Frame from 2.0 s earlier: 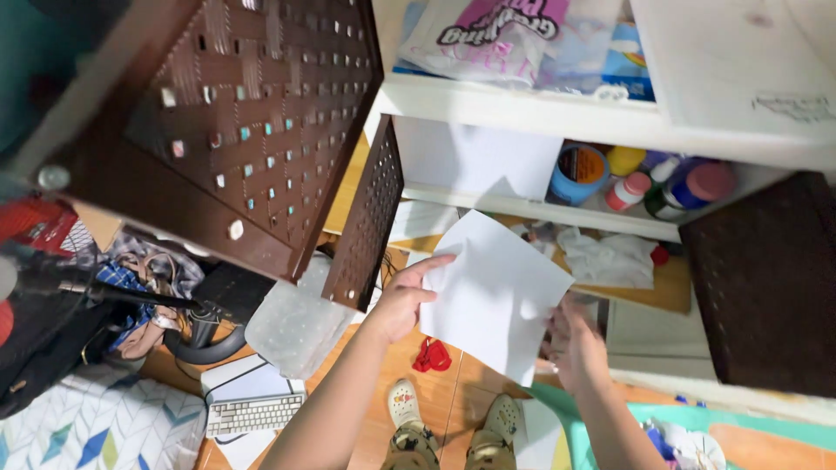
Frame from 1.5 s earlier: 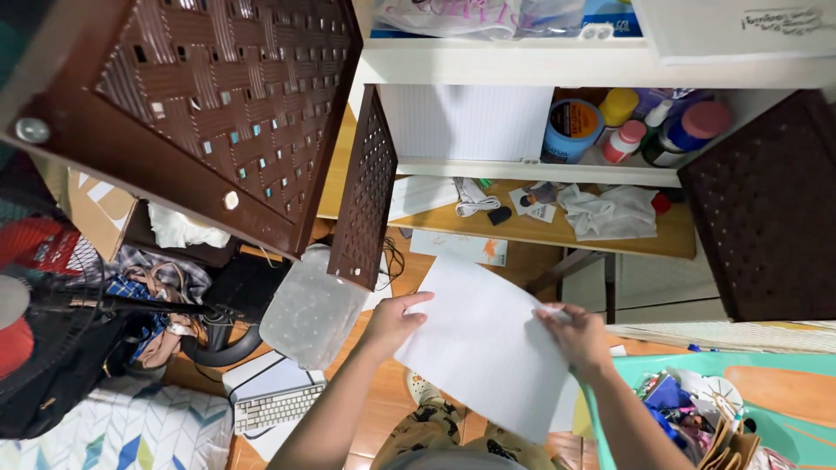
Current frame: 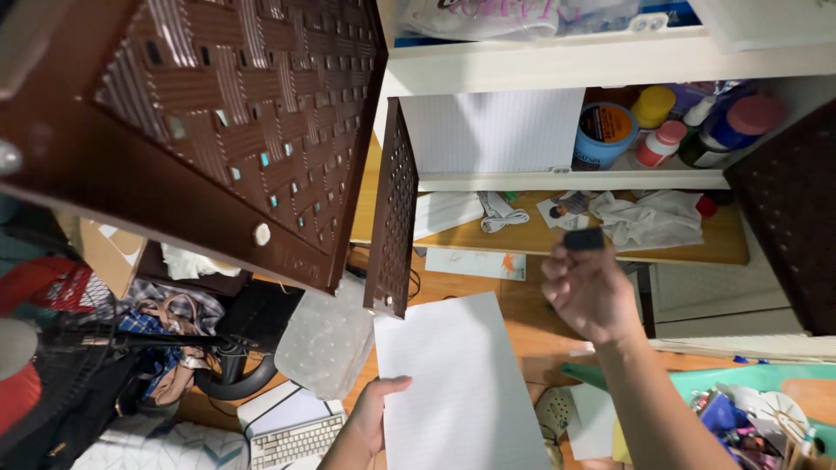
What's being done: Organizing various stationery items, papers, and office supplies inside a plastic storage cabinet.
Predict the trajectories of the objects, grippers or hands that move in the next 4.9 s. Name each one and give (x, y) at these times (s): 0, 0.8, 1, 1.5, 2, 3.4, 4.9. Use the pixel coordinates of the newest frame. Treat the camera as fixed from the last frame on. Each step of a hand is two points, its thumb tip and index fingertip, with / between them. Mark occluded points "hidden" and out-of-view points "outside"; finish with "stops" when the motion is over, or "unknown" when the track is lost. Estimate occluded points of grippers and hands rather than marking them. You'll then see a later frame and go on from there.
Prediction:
white sheet of paper: (455, 389) (513, 362) (522, 370) outside outside (289, 237) (345, 223)
small black gadget: (584, 240) (510, 369) (504, 382) (539, 415) hidden hidden hidden
left hand: (409, 375)/(429, 376) (483, 352)/(499, 348) (482, 377)/(485, 358) (519, 402)/(522, 401) (578, 465)/outside (288, 278)/(287, 263) (488, 424)/(491, 408)
right hand: (598, 239)/(565, 238) (520, 394)/(505, 348) (516, 403)/(510, 352) (625, 461)/(608, 450) outside (332, 261)/(357, 252) outside

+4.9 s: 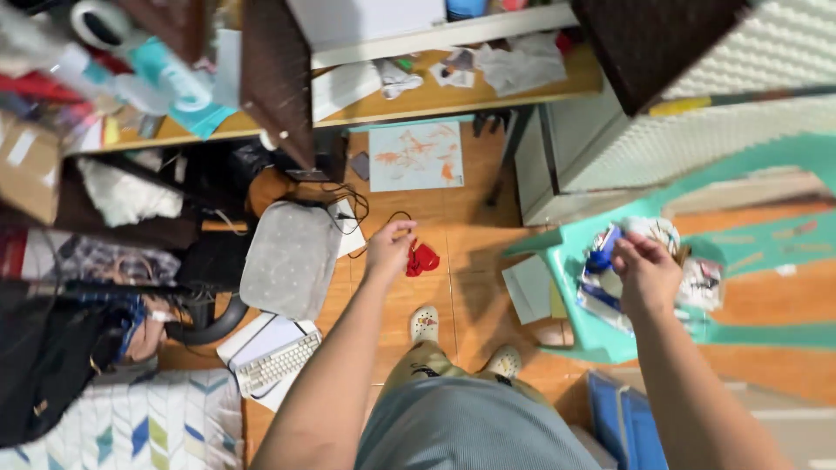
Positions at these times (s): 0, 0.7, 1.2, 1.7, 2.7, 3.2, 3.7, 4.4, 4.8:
bunch of brown paper bags: (0, 0) (0, 0) (668, 246) (669, 245) (700, 264) (644, 252) (576, 199) (484, 90) (516, 26)
left hand: (414, 237)/(415, 225) (585, 243)/(592, 239) (656, 221)/(670, 214) (658, 233)/(667, 233) (587, 223)/(583, 212) (625, 224)/(622, 215) (521, 170)/(511, 163) (415, 84)/(415, 93) (481, 47)/(489, 24)
right hand: (623, 245)/(629, 239) (660, 319)/(659, 312) (634, 270)/(673, 237) (661, 280)/(681, 246) (707, 295)/(731, 277) (671, 281)/(688, 252) (591, 218)/(592, 188) (464, 115)/(471, 99) (527, 47)/(512, 58)

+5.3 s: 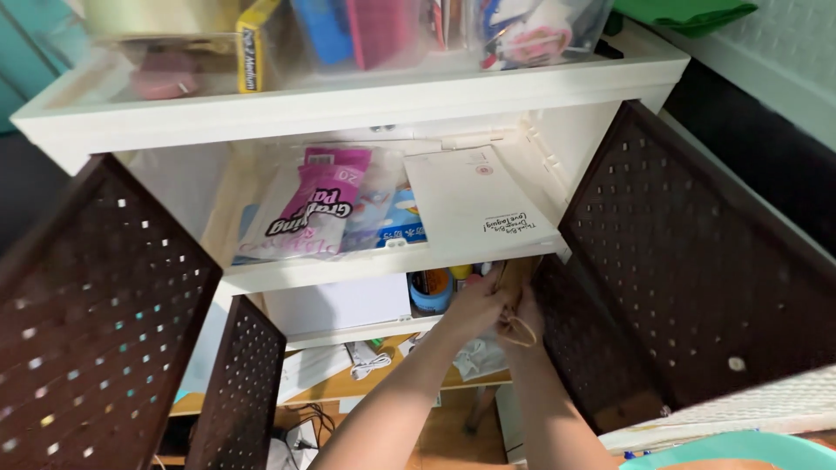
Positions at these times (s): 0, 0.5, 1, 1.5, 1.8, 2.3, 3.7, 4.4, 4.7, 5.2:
coiled white cable: (370, 366) (370, 366) (370, 366) (370, 366) (370, 366) (370, 366) (370, 361) (345, 408) (357, 393) (364, 402)
small green item: (375, 343) (375, 343) (375, 343) (375, 343) (375, 343) (375, 343) (375, 343) (366, 357) (358, 375) (365, 410)
small portrait photo: (420, 359) (420, 359) (420, 359) (420, 359) (420, 359) (420, 359) (420, 359) (420, 359) (420, 359) (394, 371)
small clear packet: hidden hidden hidden hidden hidden (422, 344) (422, 344) (422, 344) (422, 344) (402, 353)
left hand: (501, 291)/(504, 269) (512, 253)/(510, 244) (521, 245)/(515, 231) (412, 330)/(417, 311) (430, 312)/(429, 297) (404, 381)/(405, 378) (360, 380)/(356, 356) (348, 413)/(348, 402) (352, 376)/(359, 378) (370, 390)/(372, 387)
right hand: (524, 278)/(507, 276) (513, 300)/(503, 291) (495, 384)/(487, 374) (487, 360)/(484, 351) (458, 345)/(457, 319) (509, 370)/(525, 340) (390, 372)/(377, 346) (373, 366)/(374, 347) (367, 378)/(360, 365) (403, 383)/(399, 360)

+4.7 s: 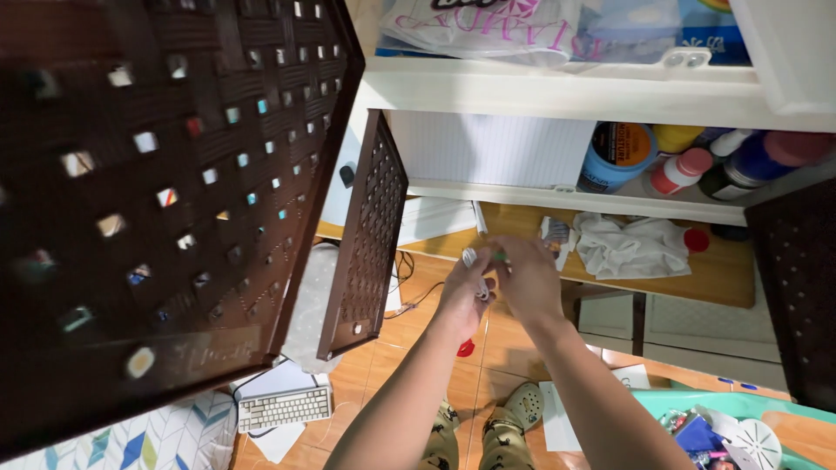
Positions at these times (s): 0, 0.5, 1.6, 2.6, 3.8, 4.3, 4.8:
coiled white cable: (473, 265) (479, 272) (448, 278) (452, 289) hidden hidden hidden
small green item: (500, 257) (492, 292) hidden hidden hidden hidden hidden
small portrait photo: (555, 244) (523, 255) (463, 270) (508, 266) outside hidden hidden
small clear packet: (556, 228) (529, 235) (514, 230) (538, 223) outside hidden hidden
white printed slip: (479, 217) (479, 217) (475, 252) (512, 236) stops
left hand: (484, 252)/(489, 255) (495, 269)/(498, 267) (468, 277)/(464, 284) (479, 280)/(487, 293) unknown
right hand: (502, 259)/(497, 242) (542, 275)/(542, 248) (518, 241)/(524, 237) (530, 262)/(526, 254) unknown

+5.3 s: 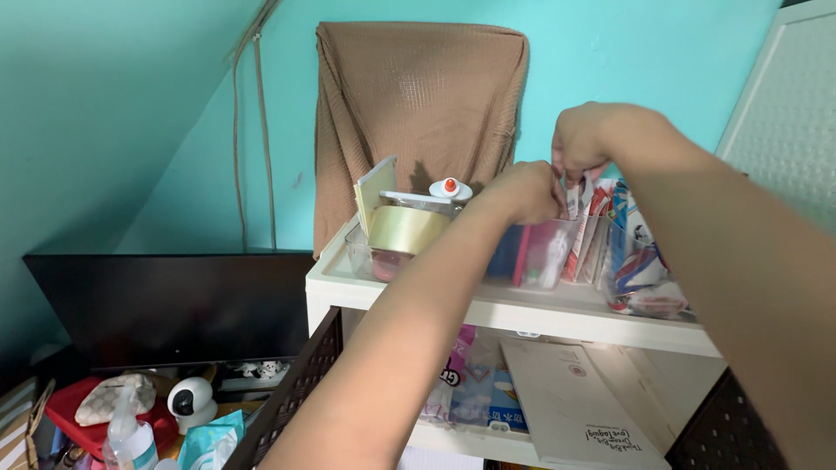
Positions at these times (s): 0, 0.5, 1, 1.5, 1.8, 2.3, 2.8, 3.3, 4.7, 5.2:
pink graphing paper pack: (451, 372) (451, 372) (451, 372) (451, 372) (451, 372) (446, 370) (490, 402) (465, 412) outside outside
left hand: (558, 213)/(564, 209) (554, 201)/(549, 192) (544, 214)/(543, 215) (523, 221)/(537, 218) (482, 312)/(485, 312) (416, 379)/(396, 351) (449, 401)/(446, 378) (409, 413)/(419, 394) outside outside
right hand: (577, 185)/(567, 175) (574, 201)/(573, 189) (573, 211)/(583, 201) (564, 195)/(558, 181) (522, 409)/(521, 406) (463, 392)/(481, 358) (548, 420)/(560, 373) (528, 455)/(529, 407) outside outside

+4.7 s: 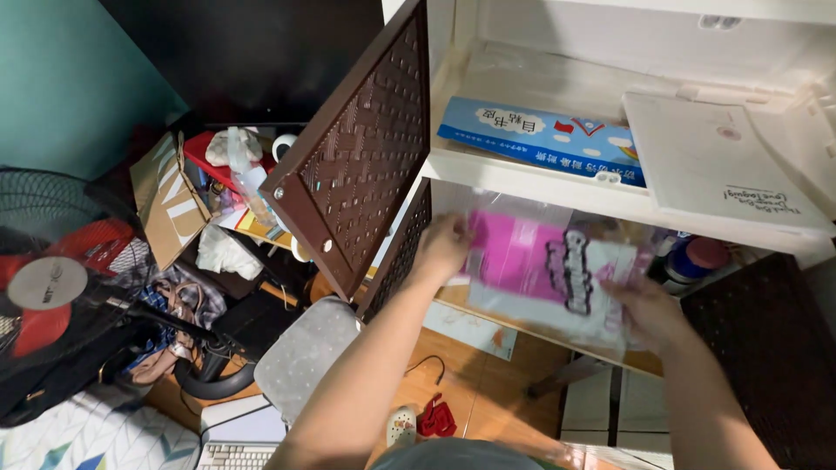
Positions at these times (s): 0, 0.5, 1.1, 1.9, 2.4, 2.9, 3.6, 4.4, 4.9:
pink graphing paper pack: (549, 268) (492, 220) (499, 227) (563, 261) (713, 202) (708, 120) (618, 211) (533, 289) (513, 181)
white booklet with slogan: (718, 159) (718, 159) (718, 159) (718, 159) (718, 159) (750, 135) (615, 234) (526, 302) (512, 202)
left hand: (474, 230)/(471, 229) (462, 245)/(473, 224) (476, 256)/(473, 239) (507, 259)/(510, 261) (676, 154)/(653, 133) (657, 115)/(634, 115) (569, 194)/(571, 202) (475, 262)/(487, 262) (467, 172)/(477, 168)
right hand: (605, 286)/(599, 279) (539, 216)/(557, 212) (541, 242)/(574, 220) (603, 292)/(616, 271) (805, 265)/outside (748, 127)/(780, 103) (668, 206)/(651, 204) (591, 300)/(576, 291) (588, 159)/(576, 158)

